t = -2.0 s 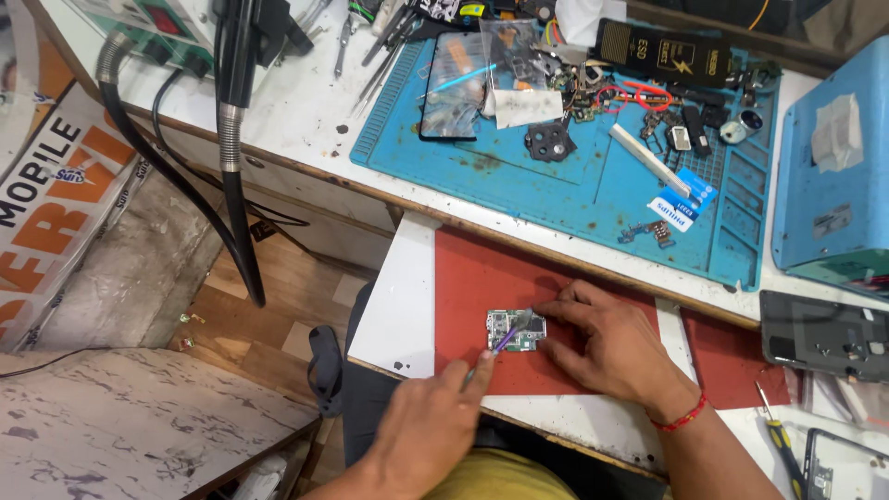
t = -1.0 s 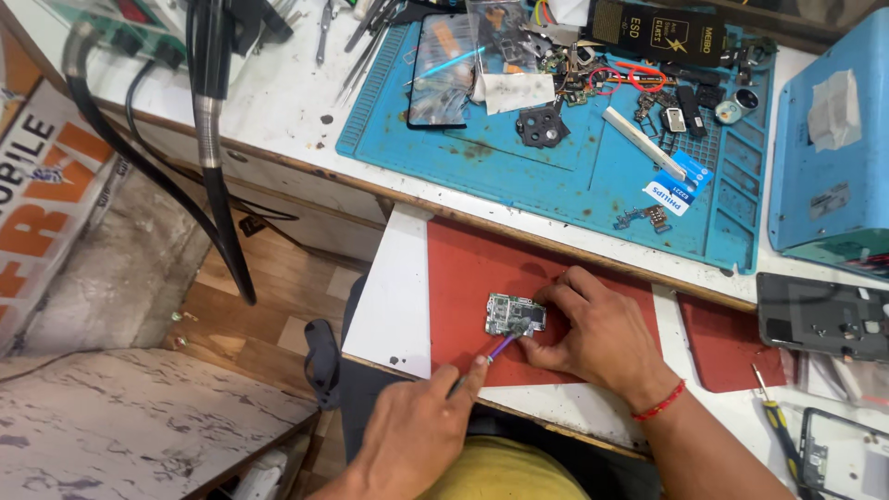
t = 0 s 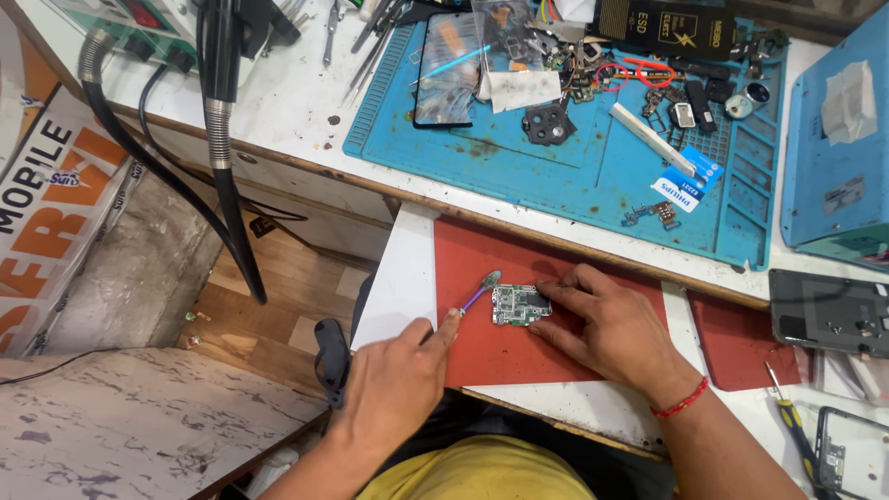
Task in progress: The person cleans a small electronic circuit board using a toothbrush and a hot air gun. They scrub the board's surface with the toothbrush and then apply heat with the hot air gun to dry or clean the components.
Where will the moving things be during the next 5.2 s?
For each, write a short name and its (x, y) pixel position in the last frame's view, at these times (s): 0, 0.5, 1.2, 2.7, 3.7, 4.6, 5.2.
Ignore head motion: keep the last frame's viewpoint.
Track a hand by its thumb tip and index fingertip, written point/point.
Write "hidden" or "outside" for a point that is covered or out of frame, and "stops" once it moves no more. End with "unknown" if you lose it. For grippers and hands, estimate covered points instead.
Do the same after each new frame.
purple toothbrush: (465, 306) (489, 311) (485, 325) (494, 318) (482, 333) (483, 330) (466, 307)
left hand: (438, 350)/(449, 314) (458, 357)/(470, 324) (459, 362)/(470, 330) (461, 369)/(480, 322) (448, 375)/(468, 334) (448, 367)/(470, 330) (437, 349)/(448, 314)

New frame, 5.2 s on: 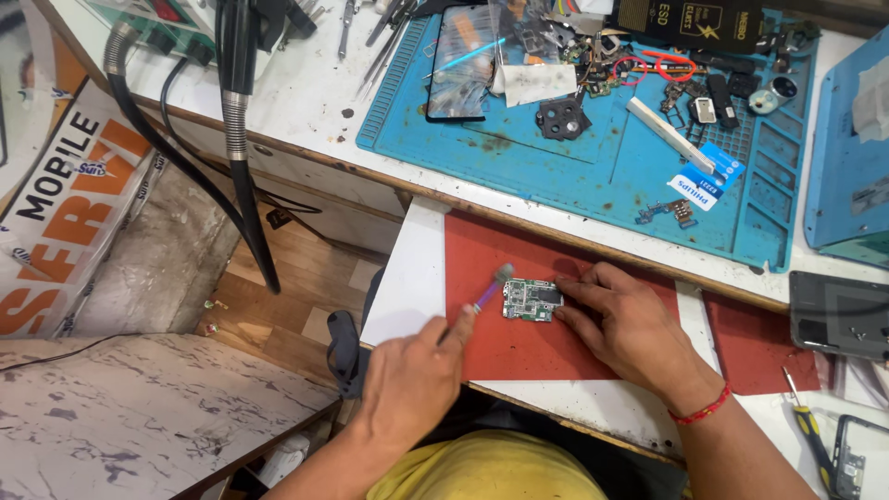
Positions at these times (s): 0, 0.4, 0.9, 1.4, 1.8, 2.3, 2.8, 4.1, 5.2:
purple toothbrush: (481, 301) (497, 318) (490, 319) (491, 317) (492, 322) (485, 306) (484, 301) (524, 321) (585, 311)
left hand: (451, 343)/(462, 309) (454, 365)/(479, 324) (453, 360)/(473, 322) (454, 355)/(472, 322) (451, 362)/(475, 325) (451, 347)/(469, 314) (451, 344)/(468, 307) (489, 375)/(505, 327) (514, 348)/(499, 306)
right hand: (560, 315)/(557, 283) (560, 313)/(557, 280) (560, 315)/(558, 283) (561, 316)/(558, 284) (563, 315)/(559, 283) (562, 316)/(558, 283) (562, 315)/(559, 282) (564, 313)/(562, 277) (595, 347)/(595, 302)

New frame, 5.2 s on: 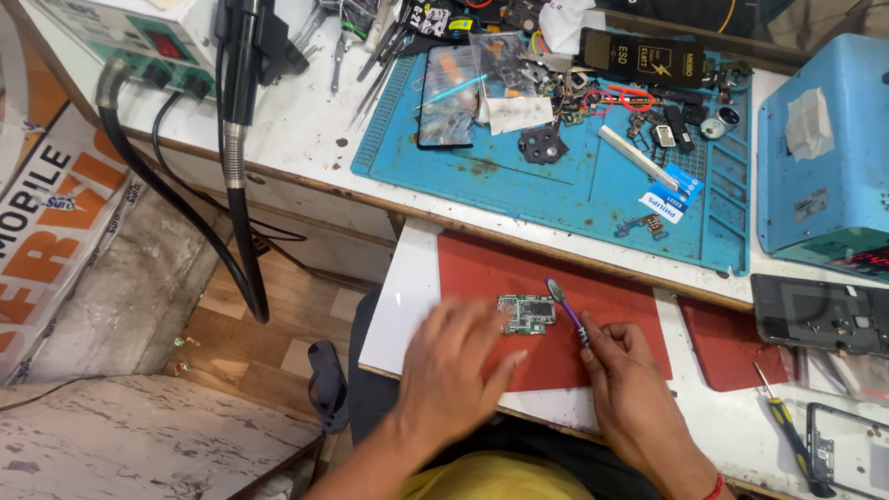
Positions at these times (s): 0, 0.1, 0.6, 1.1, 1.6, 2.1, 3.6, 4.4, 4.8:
purple toothbrush: (575, 321) (571, 317) (555, 308) (535, 334) (537, 333) (545, 311) (556, 307) (552, 329) (549, 329)
left hand: (517, 356)/(501, 318) (520, 349)/(502, 298) (525, 343)/(498, 305) (524, 339)/(499, 304) (527, 339)/(501, 291) (521, 343)/(498, 299) (524, 344)/(499, 307) stops
right hand: (587, 354)/(584, 313) (591, 358)/(583, 308) (592, 362)/(567, 301) (582, 385)/(541, 325) (585, 382)/(546, 320) (584, 368)/(551, 305) (593, 367)/(566, 299) (598, 391)/(562, 319) (586, 393)/(555, 321)

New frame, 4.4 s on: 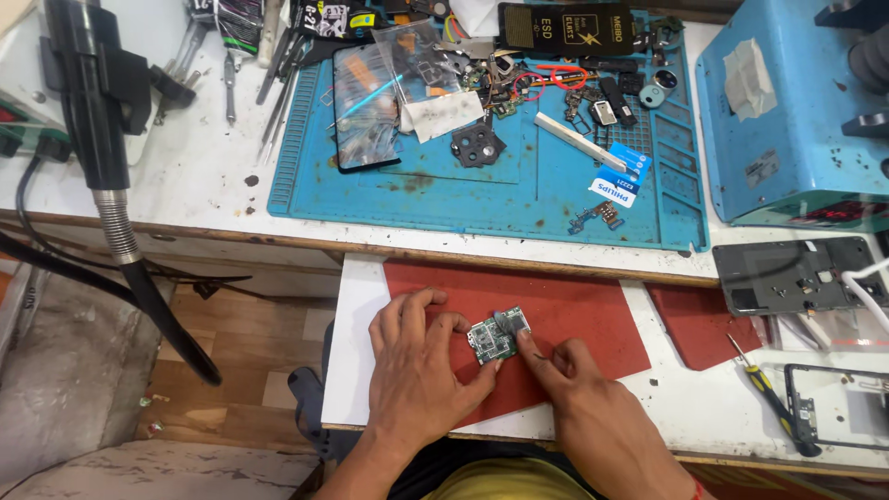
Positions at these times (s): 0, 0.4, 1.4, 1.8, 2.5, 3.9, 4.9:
purple toothbrush: (520, 337) (517, 338) (502, 347) (521, 343) (504, 352) (511, 352) (536, 328)
right hand: (576, 396)/(528, 325) (565, 399)/(521, 328) (559, 391)/(499, 331) (571, 392)/(528, 326) (558, 395)/(502, 336) (562, 405)/(512, 340) (577, 382)/(547, 316)

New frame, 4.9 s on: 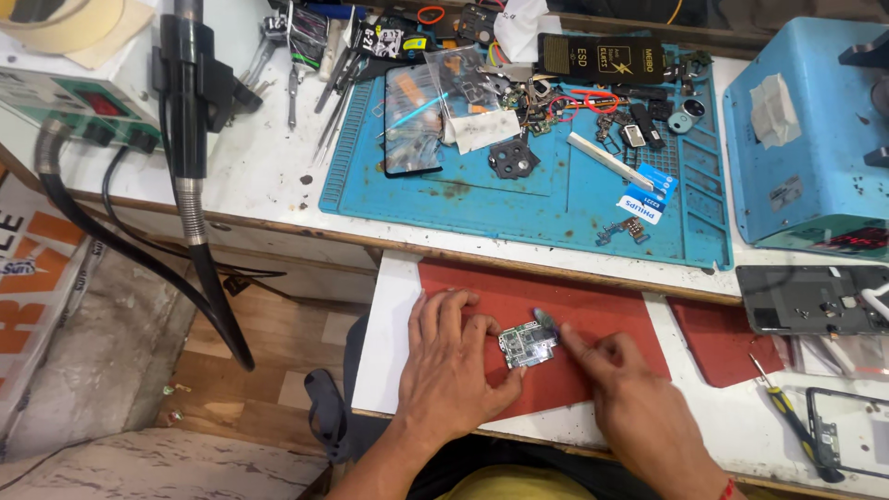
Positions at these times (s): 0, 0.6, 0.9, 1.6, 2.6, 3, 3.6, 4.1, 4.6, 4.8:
purple toothbrush: (560, 333) (541, 360) (550, 351) (564, 347) (542, 355) (555, 319) (526, 355) (532, 359) (534, 341) (535, 341)
small green circuit board: (528, 343) (531, 337) (533, 340) (531, 338) (534, 334) (532, 337) (533, 332) (549, 336) (538, 328) (539, 324)
left hand: (518, 373)/(489, 332) (516, 369)/(489, 324) (519, 369)/(494, 322) (521, 364)/(493, 324) (524, 366)/(501, 327) (527, 367)/(503, 327) (521, 366)/(496, 316) (532, 369)/(513, 325) (525, 360)/(502, 320) (523, 357)/(499, 325)
right hand: (599, 388)/(571, 323) (599, 416)/(549, 353) (595, 398)/(552, 341) (607, 398)/(566, 332) (587, 408)/(544, 340) (597, 366)/(563, 313) (584, 407)/(534, 344) (584, 417)/(538, 356) (581, 387)/(540, 335) (580, 384)/(534, 330)

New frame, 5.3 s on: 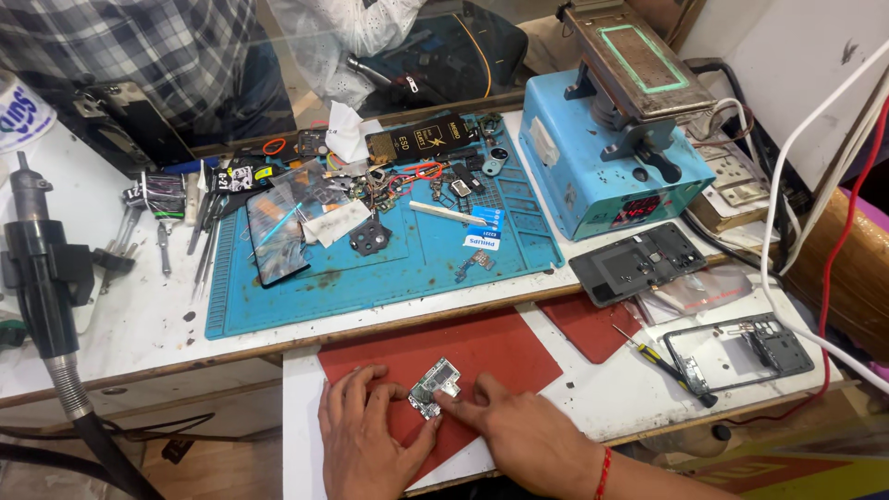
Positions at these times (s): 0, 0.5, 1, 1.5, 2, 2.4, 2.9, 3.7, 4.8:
purple toothbrush: (438, 399) (440, 402) (448, 390) (449, 371) (456, 416) (464, 413) (450, 411) (461, 367) (448, 403)
right hand: (495, 428)/(440, 392) (490, 431)/(435, 389) (501, 423)/(445, 376) (502, 405)/(456, 362) (509, 449)/(456, 403) (520, 443)/(467, 401) (507, 442)/(449, 399) (509, 399)/(466, 360) (506, 422)/(445, 391)

